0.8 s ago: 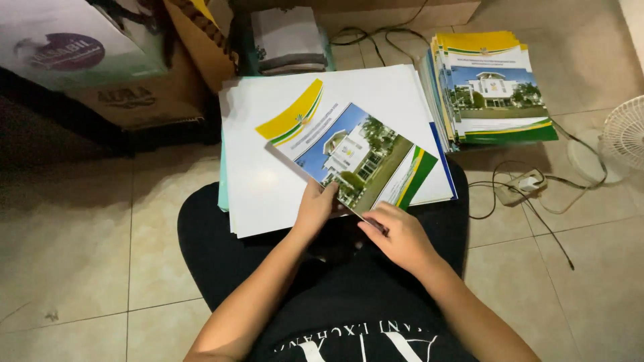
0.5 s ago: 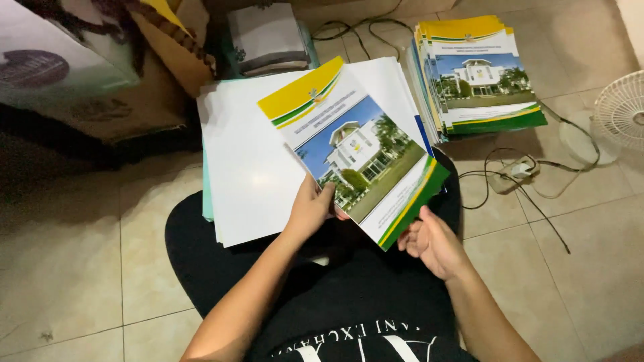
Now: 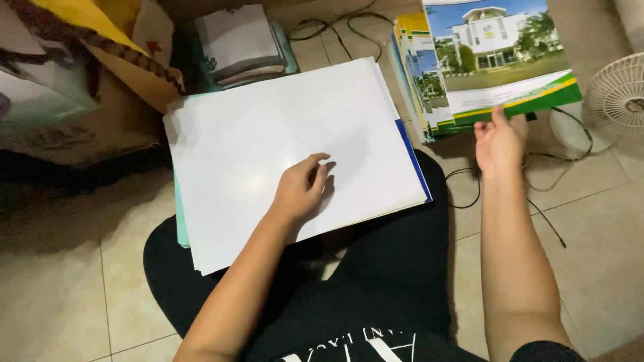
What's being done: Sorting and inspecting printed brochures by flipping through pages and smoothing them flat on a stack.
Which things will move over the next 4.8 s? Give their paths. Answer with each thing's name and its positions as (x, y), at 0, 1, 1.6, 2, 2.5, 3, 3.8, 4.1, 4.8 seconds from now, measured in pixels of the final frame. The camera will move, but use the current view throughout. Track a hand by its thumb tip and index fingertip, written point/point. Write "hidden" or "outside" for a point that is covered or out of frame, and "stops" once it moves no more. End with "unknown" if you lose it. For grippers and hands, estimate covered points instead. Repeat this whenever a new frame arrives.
folded brochure with building photo cover: (498, 48) (464, 68) stops
white brochure sheet with yellow-green bands: (292, 163) (292, 163) (296, 162) (293, 167) (255, 165) (276, 175) (268, 174) (268, 174) (271, 180)
left hand: (323, 167)/(327, 157) (319, 173)/(325, 165) (316, 178)/(324, 173) (313, 177)/(322, 173) (213, 170)/(233, 161) (229, 201)/(204, 182) (288, 131)/(281, 110) (287, 135)/(281, 113) (280, 137)/(278, 117)
right hand: (498, 106)/(504, 103) (407, 178)/(420, 168) (423, 178)/(421, 172) (404, 188)/(403, 177) (359, 259)/(336, 228) (340, 193)/(334, 173) (329, 195)/(318, 174) (309, 163)/(298, 141) (283, 128)/(282, 104)

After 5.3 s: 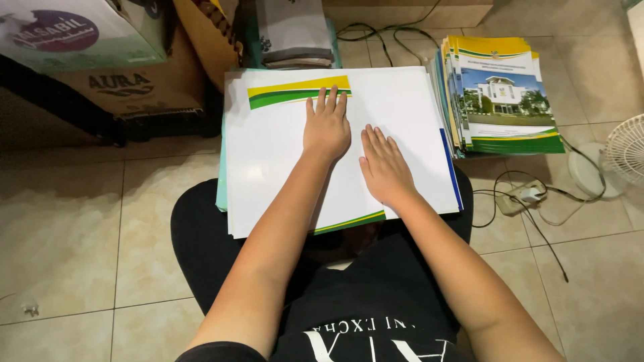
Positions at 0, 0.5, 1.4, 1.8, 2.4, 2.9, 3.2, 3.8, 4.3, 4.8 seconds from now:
right hand: (362, 154)/(364, 131) (345, 101)/(347, 78) (345, 108)/(345, 84) (350, 122)/(351, 100) (343, 104)/(348, 82) (346, 114)/(348, 92) (343, 112)/(345, 89) (345, 108)/(348, 84) stops

